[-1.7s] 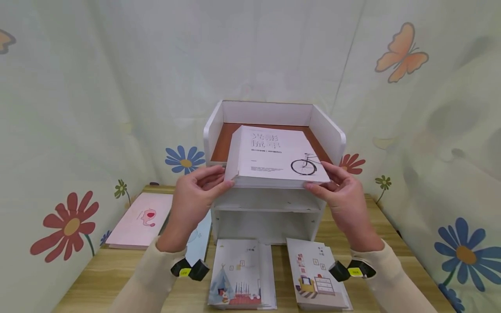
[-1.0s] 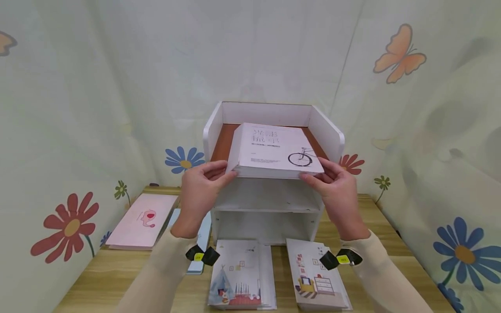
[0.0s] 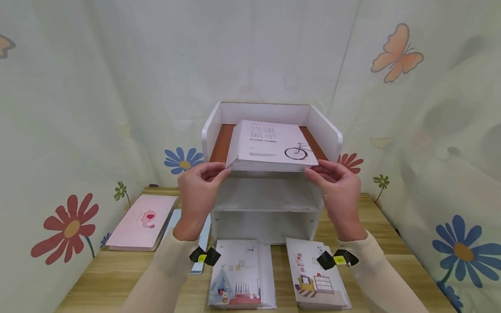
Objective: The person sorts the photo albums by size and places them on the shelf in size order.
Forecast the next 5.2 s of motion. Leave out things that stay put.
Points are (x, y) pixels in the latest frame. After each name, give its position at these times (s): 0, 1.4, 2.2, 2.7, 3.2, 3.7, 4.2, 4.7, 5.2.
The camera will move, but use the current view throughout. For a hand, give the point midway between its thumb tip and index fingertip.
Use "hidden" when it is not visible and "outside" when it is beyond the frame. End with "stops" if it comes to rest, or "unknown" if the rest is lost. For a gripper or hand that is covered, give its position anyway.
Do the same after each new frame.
left hand: (224, 167) (226, 159) (225, 173) (224, 190) (220, 207) (212, 223) (197, 232) (184, 237) (173, 242)
right hand: (305, 164) (301, 158) (300, 168) (287, 180) (275, 193) (263, 206) (248, 219) (237, 230) (228, 236)

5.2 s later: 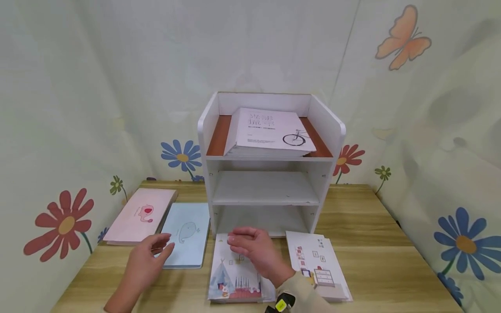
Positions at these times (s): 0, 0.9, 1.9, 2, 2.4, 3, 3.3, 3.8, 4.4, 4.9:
left hand: (171, 238) (160, 238) (158, 236) (159, 236) (158, 235) (154, 237) (153, 238) (151, 239) (152, 236) (152, 235)
right hand: (227, 232) (211, 234) (193, 233) (192, 232) (195, 230) (191, 228) (190, 227) (186, 229) (186, 231) (184, 234)

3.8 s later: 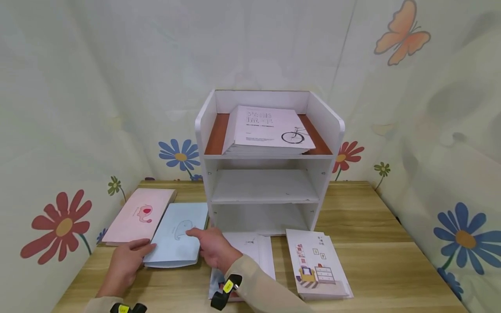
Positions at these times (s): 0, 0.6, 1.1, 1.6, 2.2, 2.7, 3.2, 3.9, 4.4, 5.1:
light blue whale-cover albums: (179, 232) (177, 232) (178, 231) (179, 230) (178, 231) (176, 230) (175, 234) (172, 234) (170, 233) (164, 236)
left hand: (151, 239) (151, 236) (151, 235) (153, 236) (152, 236) (151, 238) (150, 241) (146, 241) (142, 241) (136, 244)
right hand: (186, 229) (185, 231) (184, 234) (185, 233) (186, 234) (187, 232) (188, 235) (187, 237) (185, 237) (183, 241)

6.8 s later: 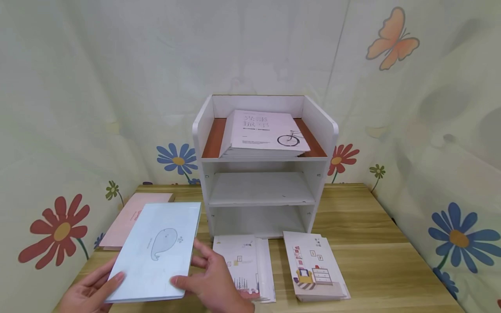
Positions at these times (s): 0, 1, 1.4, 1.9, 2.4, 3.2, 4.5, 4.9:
light blue whale-cover albums: (157, 248) (161, 252) (171, 250) (180, 248) (192, 246) (214, 241) (238, 238) (239, 229)
left hand: (120, 259) (126, 264) (136, 263) (145, 262) (158, 261) (182, 257) (206, 254) (209, 244)
right hand: (177, 256) (186, 260) (194, 256) (204, 255) (218, 253) (240, 250) (262, 248) (262, 240)

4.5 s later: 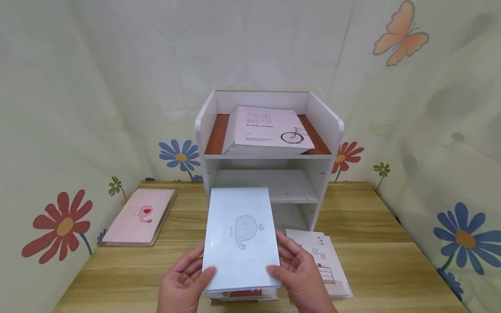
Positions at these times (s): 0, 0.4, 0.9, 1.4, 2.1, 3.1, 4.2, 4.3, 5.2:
light blue whale-cover albums: (240, 236) (242, 227) (239, 221) (238, 215) (238, 204) (237, 197) (237, 186) (238, 185) (237, 179)
left hand: (209, 251) (211, 241) (209, 233) (210, 228) (209, 215) (211, 217) (210, 210) (209, 210) (211, 203)
right hand: (264, 246) (265, 239) (261, 232) (259, 227) (257, 214) (253, 216) (255, 209) (255, 209) (254, 201)

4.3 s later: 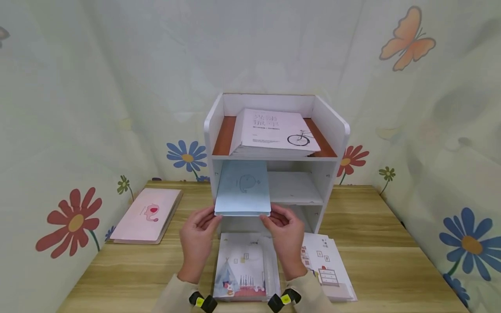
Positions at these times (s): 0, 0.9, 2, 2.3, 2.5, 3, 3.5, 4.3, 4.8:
left hand: (215, 209) (217, 203) (217, 201) (217, 201) (216, 202) (212, 207) (204, 213) (176, 224) (161, 227)
right hand: (260, 209) (260, 202) (260, 201) (261, 201) (261, 202) (255, 208) (242, 219) (220, 232) (212, 231)

